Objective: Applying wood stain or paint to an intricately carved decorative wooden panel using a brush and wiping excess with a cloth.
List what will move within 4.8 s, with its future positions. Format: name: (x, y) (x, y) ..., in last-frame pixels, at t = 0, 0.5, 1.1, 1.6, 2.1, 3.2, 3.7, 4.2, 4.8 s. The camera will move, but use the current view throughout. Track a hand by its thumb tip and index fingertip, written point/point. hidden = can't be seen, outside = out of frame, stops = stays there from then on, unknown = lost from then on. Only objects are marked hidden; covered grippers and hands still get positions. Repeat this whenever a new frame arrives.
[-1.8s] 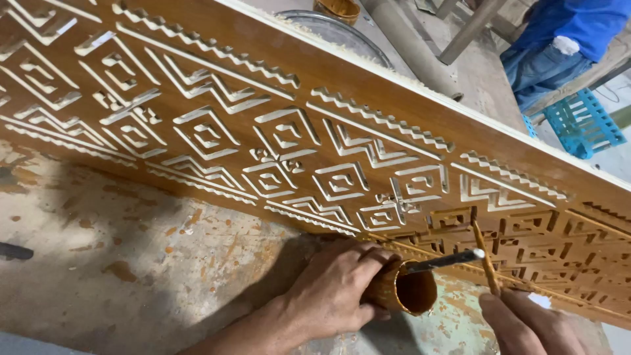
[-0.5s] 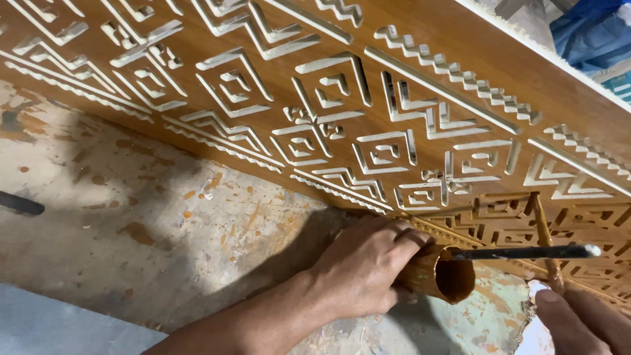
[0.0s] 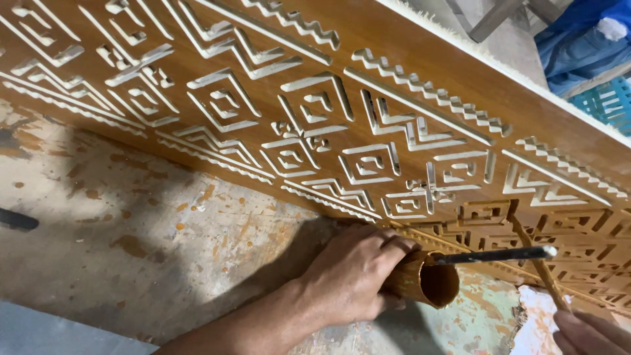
small paint-coated cup with a black-handled brush in it: (428, 279) (425, 276) (426, 284) (422, 277) (424, 284) (422, 285) (429, 291) stops
thin paint-coated wooden paintbrush: (545, 273) (517, 260) (517, 276) (498, 264) (515, 272) (511, 269) (469, 330) (439, 324) (448, 319)
left hand: (397, 299)/(411, 243) (385, 293)/(399, 246) (392, 309)/(401, 249) (387, 301)/(399, 248) (393, 310)/(404, 250) (401, 317)/(407, 252) (403, 308)/(430, 256) (411, 331)/(415, 261) (414, 299)/(422, 251)
right hand: (536, 297)/(549, 286) (514, 298)/(522, 286) (546, 316)/(548, 331) (511, 310)/(514, 294) (535, 331)/(535, 316) (519, 323)/(526, 310) (471, 344)/(473, 332) outside/(479, 352) outside/(480, 349)

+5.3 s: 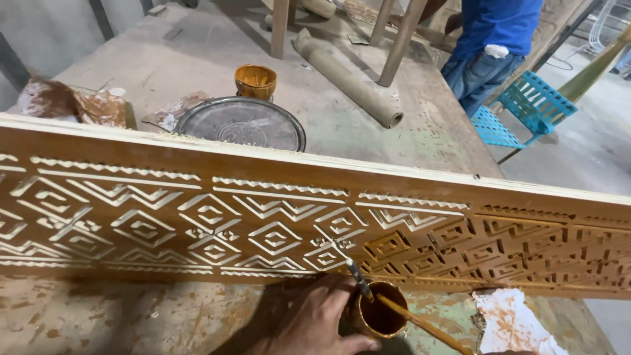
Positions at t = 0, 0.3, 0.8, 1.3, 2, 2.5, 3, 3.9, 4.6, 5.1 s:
small paint-coated cup with a black-handled brush in it: (378, 311) (395, 287) (388, 297) (396, 326) (388, 321) (368, 314) (374, 318) (380, 323) (388, 319) (390, 317)
thin paint-coated wooden paintbrush: (432, 330) (457, 302) (455, 274) (445, 274) (437, 281) (418, 280) (403, 279) (412, 292) (457, 276) (473, 269)
left hand: (375, 348)/(363, 278) (396, 333)/(378, 267) (388, 337)/(368, 270) (390, 353)/(377, 303) (380, 353)/(379, 289) (333, 299)/(341, 293) (343, 307)/(351, 290) (361, 321)/(364, 287) outside/(375, 286) (380, 353)/(374, 291)
right hand: (568, 314)/(551, 320) (553, 310)/(537, 318) (497, 317)/(486, 307) (465, 309)/(472, 300) (469, 304)/(457, 302) unknown

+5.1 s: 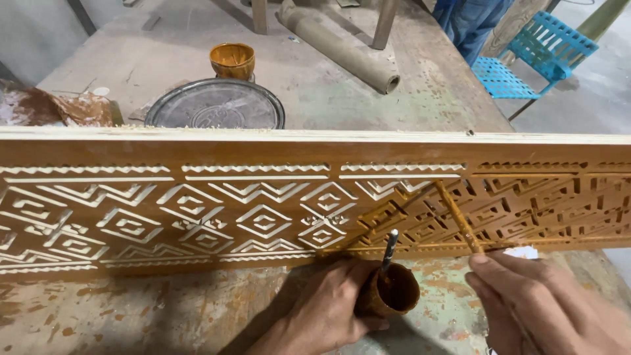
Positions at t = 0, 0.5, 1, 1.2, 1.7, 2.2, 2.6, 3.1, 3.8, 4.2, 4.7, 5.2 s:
small paint-coated cup with a black-handled brush in it: (391, 291) (390, 293) (393, 288) (392, 291) (391, 291) (390, 288) (382, 285) (383, 286) (381, 283) (383, 282) (382, 281) (396, 298)
thin paint-coated wooden paintbrush: (471, 239) (480, 248) (479, 237) (472, 232) (472, 238) (449, 240) (489, 241) (449, 242) (489, 235) (496, 245) (465, 256) (449, 321)
left hand: (383, 327)/(374, 266) (383, 330)/(366, 278) (385, 327)/(375, 273) (387, 329)/(377, 267) (383, 329)/(376, 272) (385, 327)/(381, 266) (382, 325)/(373, 262) (384, 321)/(374, 261) (381, 322)/(367, 257) (383, 322)/(370, 256) (385, 317)/(376, 264) (395, 324)/(396, 267)
right hand: (479, 266)/(487, 259) (493, 268)/(496, 256) (498, 277)/(488, 253) (485, 265)/(480, 246) (479, 258)/(483, 248) (456, 255)/(469, 251) (480, 244)/(497, 239) (451, 254)/(461, 254) (490, 247)/(500, 240) (508, 256)/(514, 250) (483, 276)/(487, 272) (436, 318)/(431, 310)

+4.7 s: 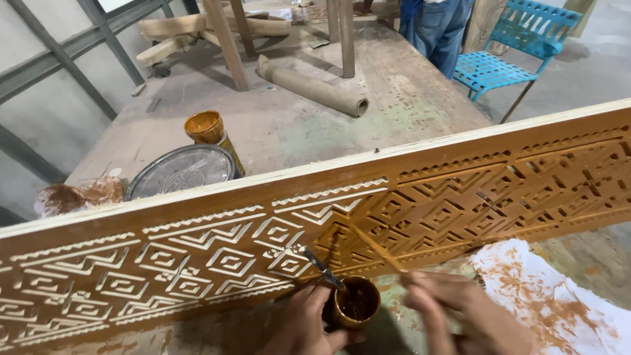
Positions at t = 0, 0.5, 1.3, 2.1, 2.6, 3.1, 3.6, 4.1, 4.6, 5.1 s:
small paint-coated cup with a black-handled brush in it: (354, 303) (362, 318) (355, 300) (355, 297) (353, 295) (357, 298) (361, 302) (369, 298) (369, 298) (362, 301)
thin paint-coated wooden paintbrush: (399, 268) (418, 336) (472, 304) (421, 270) (407, 261) (410, 266) (387, 273) (383, 265) (393, 255) (386, 259)
left hand: (358, 340)/(349, 286) (365, 346)/(358, 288) (361, 337)/(341, 281) (364, 335)/(350, 291) (365, 332)/(357, 299) (365, 335)/(355, 290) (358, 340)/(343, 284) (358, 338)/(342, 288) (361, 335)/(351, 288) (353, 343)/(342, 298)
right hand: (417, 286)/(420, 281) (403, 334)/(401, 327) (521, 323)/(504, 313) (418, 262)/(418, 247) (409, 270)/(417, 260) (403, 280)/(398, 271) (400, 300)/(394, 285) (396, 305)/(386, 290) (407, 293)/(403, 282) (402, 304)/(393, 292)

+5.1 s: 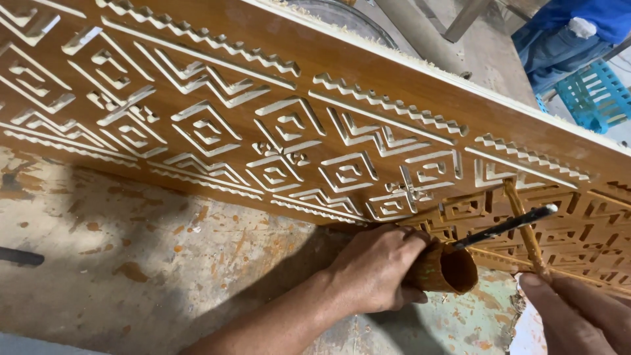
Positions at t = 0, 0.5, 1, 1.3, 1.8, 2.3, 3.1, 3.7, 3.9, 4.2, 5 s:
small paint-coated cup with a black-handled brush in it: (446, 268) (443, 265) (448, 272) (457, 281) (461, 280) (452, 262) (450, 267) (450, 265) (448, 267) stops
thin paint-coated wooden paintbrush: (531, 246) (522, 244) (557, 287) (502, 326) (513, 308) (516, 305) (540, 256) (540, 244) (561, 250) (557, 239) (545, 240)
left hand: (419, 303)/(417, 257) (392, 274)/(419, 244) (421, 306)/(420, 253) (430, 303)/(454, 245) (444, 304)/(462, 245) (442, 303)/(439, 244) (431, 300)/(429, 241) (437, 301)/(437, 241) (438, 297)/(436, 240) (431, 298)/(428, 242) (427, 293)/(426, 236)
right hand: (525, 294)/(530, 280) (525, 294)/(515, 276) (582, 333)/(578, 337) (507, 330)/(502, 317) (551, 331)/(541, 322) (597, 342)/(572, 329) (562, 285)/(572, 275) (547, 278)/(555, 258) (564, 267)/(577, 255) (564, 251)/(588, 248) (549, 264)/(569, 260)

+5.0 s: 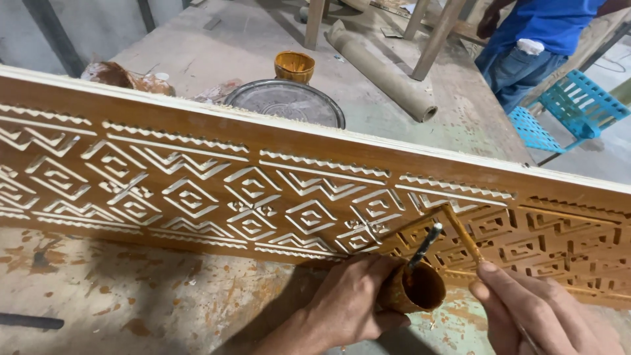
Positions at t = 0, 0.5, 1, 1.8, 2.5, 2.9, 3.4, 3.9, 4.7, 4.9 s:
thin paint-coated wooden paintbrush: (476, 256) (455, 267) (454, 260) (496, 267) (480, 275) (444, 268) (439, 267) (464, 275) (474, 325) (491, 334)
left hand: (401, 318)/(394, 263) (400, 323)/(395, 268) (399, 326)/(400, 271) (406, 321)/(400, 270) (403, 322)/(399, 271) (404, 322)/(394, 270) (396, 324)/(393, 258) (396, 322)/(392, 266) (403, 333)/(402, 272) (403, 327)/(393, 269)
right hand: (485, 277)/(495, 272) (449, 300)/(464, 278) (453, 294)/(462, 273) (500, 271)/(504, 263) (474, 288)/(488, 279) (453, 290)/(463, 283) (441, 282)/(451, 294) (480, 301)/(478, 285) (529, 342)/(516, 330) (526, 342)/(515, 335)

